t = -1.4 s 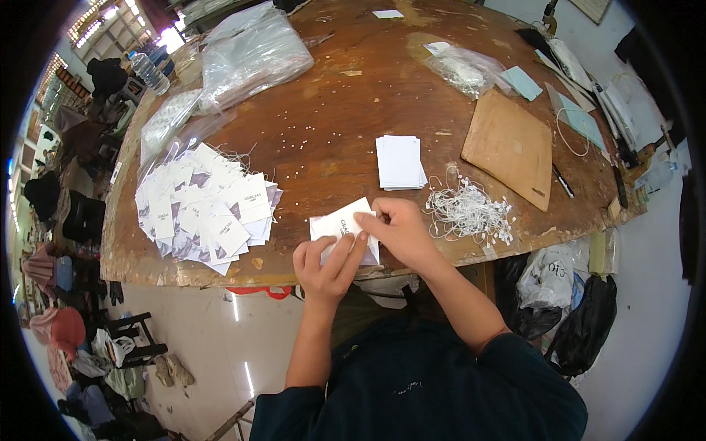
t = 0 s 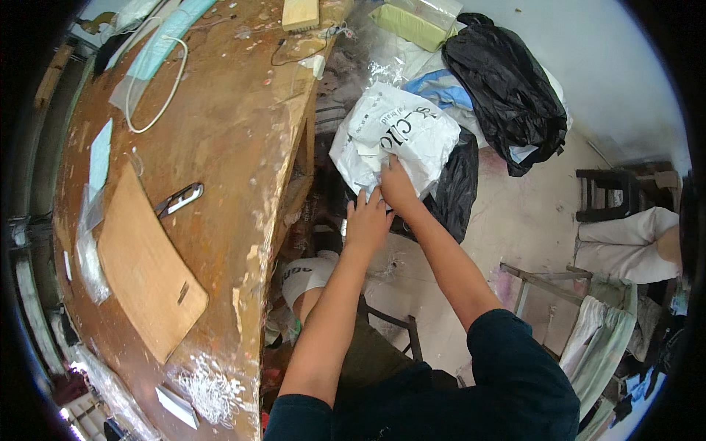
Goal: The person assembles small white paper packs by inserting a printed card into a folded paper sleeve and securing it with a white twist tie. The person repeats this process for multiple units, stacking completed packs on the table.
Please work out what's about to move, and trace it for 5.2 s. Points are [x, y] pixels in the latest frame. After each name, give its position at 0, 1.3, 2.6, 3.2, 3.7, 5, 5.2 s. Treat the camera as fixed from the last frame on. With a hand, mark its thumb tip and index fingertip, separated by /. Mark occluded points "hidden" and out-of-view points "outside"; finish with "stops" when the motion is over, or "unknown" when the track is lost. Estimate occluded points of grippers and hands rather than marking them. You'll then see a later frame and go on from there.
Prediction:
white plastic bag with black lettering: [395, 138] [397, 141] [317, 354] stops
left hand: [389, 215]/[382, 199] [393, 213]/[388, 193] outside outside outside outside outside
right hand: [385, 179]/[385, 166] [398, 169]/[399, 141] outside/[197, 428] outside/[203, 432] outside/[203, 429] outside outside

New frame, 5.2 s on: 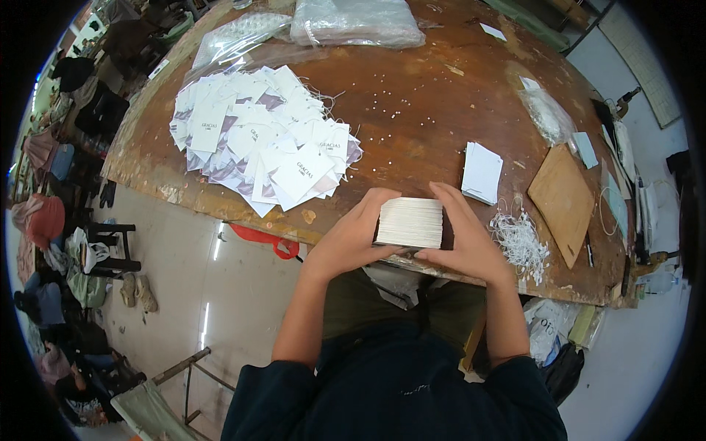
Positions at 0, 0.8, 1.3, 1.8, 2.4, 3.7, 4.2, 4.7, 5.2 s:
thick stack of printed cards: [409, 224] [410, 220] [407, 213] [459, 117] [467, 100] [472, 97] [461, 101] [431, 117] [432, 125]
left hand: [398, 249]/[397, 193] [391, 250]/[388, 184] [395, 238]/[388, 156] [416, 184]/[382, 128] [414, 202]/[397, 154] [414, 204]/[399, 157] [409, 201]/[390, 156] [387, 78]/[390, 87] [397, 90]/[404, 108]
right hand: [418, 253]/[428, 186] [420, 253]/[429, 189] [417, 240]/[410, 187] [456, 118]/[455, 117] [465, 95]/[474, 105] [461, 129]/[497, 87] [470, 131]/[478, 76] [453, 137]/[439, 77] [473, 116]/[478, 120]

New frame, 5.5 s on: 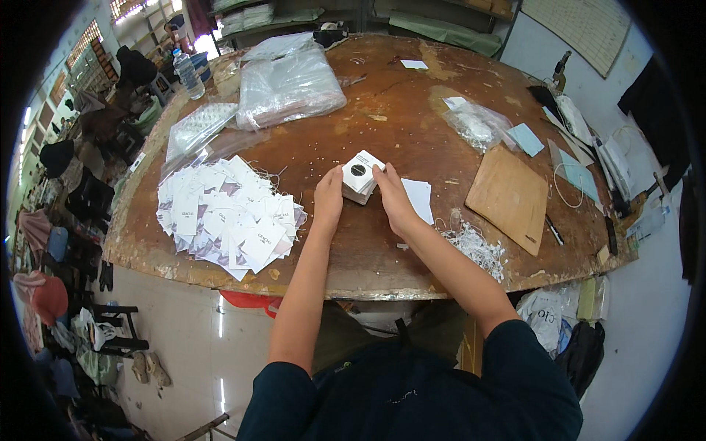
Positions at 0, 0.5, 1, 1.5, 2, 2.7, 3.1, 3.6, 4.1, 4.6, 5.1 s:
thin bunch of printed cards: hidden hidden hidden hidden [367, 162] [354, 248] [332, 251] [342, 253] [340, 260] stops
left hand: [339, 167]/[343, 165] [332, 160]/[342, 163] [342, 170]/[351, 169] [330, 192]/[331, 181] [320, 199]/[324, 188] [352, 245]/[356, 231] [336, 257]/[344, 240] [347, 259]/[342, 243] [349, 267]/[342, 242] [347, 261]/[339, 238] [344, 262]/[341, 243]
right hand: [375, 167]/[379, 166] [373, 163]/[376, 164] [371, 163]/[367, 164] [366, 202]/[359, 152] [368, 188]/[368, 140] [359, 280]/[344, 218] [421, 208]/[429, 187] [425, 254]/[429, 240] [417, 232]/[415, 192] [420, 227]/[421, 191] [423, 243]/[420, 203]

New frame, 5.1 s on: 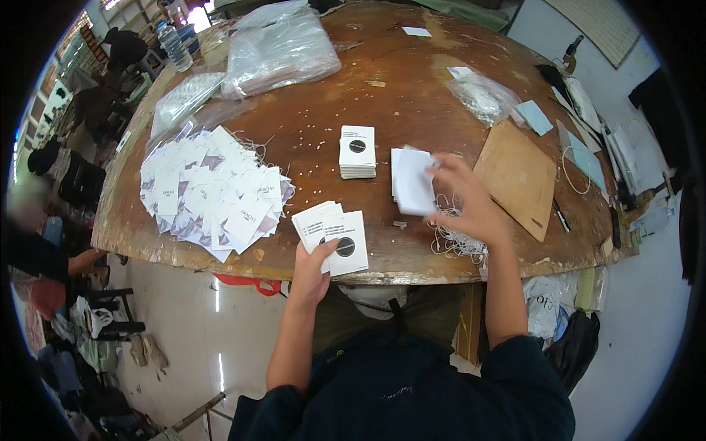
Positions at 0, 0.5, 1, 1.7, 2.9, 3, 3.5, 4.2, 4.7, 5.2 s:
thin bunch of printed cards: [329, 237] [316, 227] [321, 225] [319, 221] [359, 146] [359, 146] [359, 146] hidden hidden hidden
printed card with black circle: [345, 243] [362, 231] [380, 218] [387, 213] [402, 204] [398, 205] [396, 210] [374, 221] [372, 225] [376, 229]
plain white paper tag: [415, 183] [346, 247] [357, 245] [369, 238] [386, 232] [382, 235] [374, 240] [352, 241] stops
left hand: [335, 241]/[333, 219] [337, 240]/[336, 221] [351, 239]/[345, 219] [321, 222]/[321, 198] [389, 217]/[382, 199] [389, 224]/[386, 215] [376, 226]/[381, 219] [354, 231]/[351, 223] [352, 235]/[349, 226] [355, 239]/[352, 229]
right hand: [424, 223]/[421, 177] [368, 272]/[357, 229] [374, 223]/[369, 223] [387, 217]/[385, 214] [410, 213]/[404, 211] [405, 215]/[398, 213] [398, 216]/[392, 216] [447, 202]/[450, 199] [451, 196]/[450, 190] [493, 194]/[488, 184]

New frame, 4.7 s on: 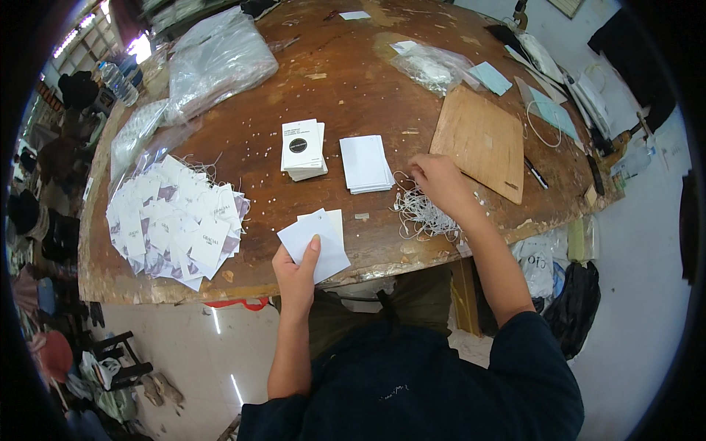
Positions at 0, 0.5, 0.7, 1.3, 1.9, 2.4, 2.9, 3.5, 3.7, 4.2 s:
printed card with black circle: [333, 223] [339, 226] [338, 227] [326, 226] [310, 231] [297, 235] [225, 216] hidden hidden hidden
plain white paper tag: [314, 246] [317, 248] [317, 250] [305, 251] [308, 252] [314, 252] [234, 227] hidden hidden hidden
white string tie: hidden [441, 168] [435, 172] [385, 216] [321, 223] [283, 208] [252, 196] hidden hidden hidden
printed card with black circle: hidden hidden hidden hidden hidden hidden [300, 144] [299, 143] [298, 141] [298, 233]
left hand: [314, 238]/[311, 229] [318, 242]/[314, 231] [316, 241]/[315, 234] [306, 242]/[304, 232] [312, 247]/[308, 238] [308, 255]/[313, 237] [246, 237]/[233, 213] [289, 214]/[274, 193] [289, 217]/[273, 196] [288, 225]/[299, 212]
right hand: [413, 176]/[411, 169] [454, 166]/[446, 156] [452, 169]/[449, 162] [382, 210]/[379, 203] [325, 225]/[330, 222] [329, 231]/[319, 232] [358, 151]/[367, 157] [296, 170]/[310, 122] [294, 165]/[309, 117] [354, 193]/[354, 140]

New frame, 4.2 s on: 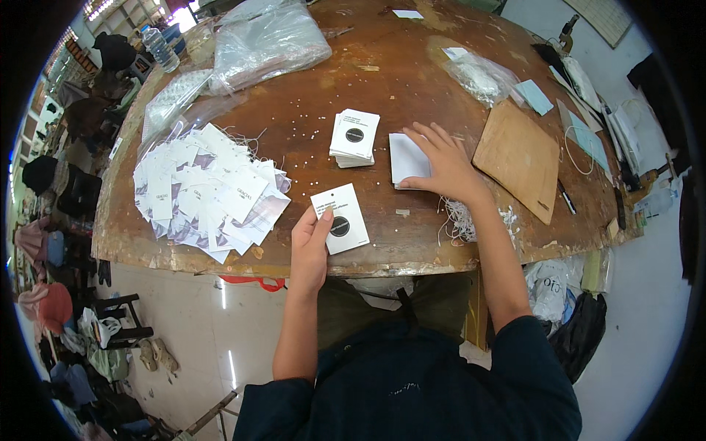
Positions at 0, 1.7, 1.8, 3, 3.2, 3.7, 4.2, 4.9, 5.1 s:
printed card with black circle: [340, 219] [369, 206] [369, 206] [375, 217] [377, 218] [374, 219] [381, 217] [362, 218] [356, 218]
plain white paper tag: [409, 159] [358, 238] [358, 239] [352, 235] [352, 236] [349, 237] [355, 235] [354, 235] [360, 229]
white string tie: hidden hidden hidden hidden hidden hidden [520, 164] [369, 210] [364, 210]
left hand: [329, 210]/[340, 198] [348, 222]/[357, 213] [348, 223]/[357, 213] [351, 225]/[350, 214] [351, 227]/[350, 215] [348, 228]/[348, 214] [353, 224]/[354, 211] [358, 233]/[354, 218] [356, 238]/[358, 222]
right hand: [398, 188]/[403, 136] [383, 208]/[375, 207] [381, 209]/[374, 208] [438, 253]/[441, 238] [442, 242]/[437, 232] [511, 181]/[508, 173] [520, 165]/[516, 166] [374, 214]/[375, 211] [366, 212]/[365, 214]

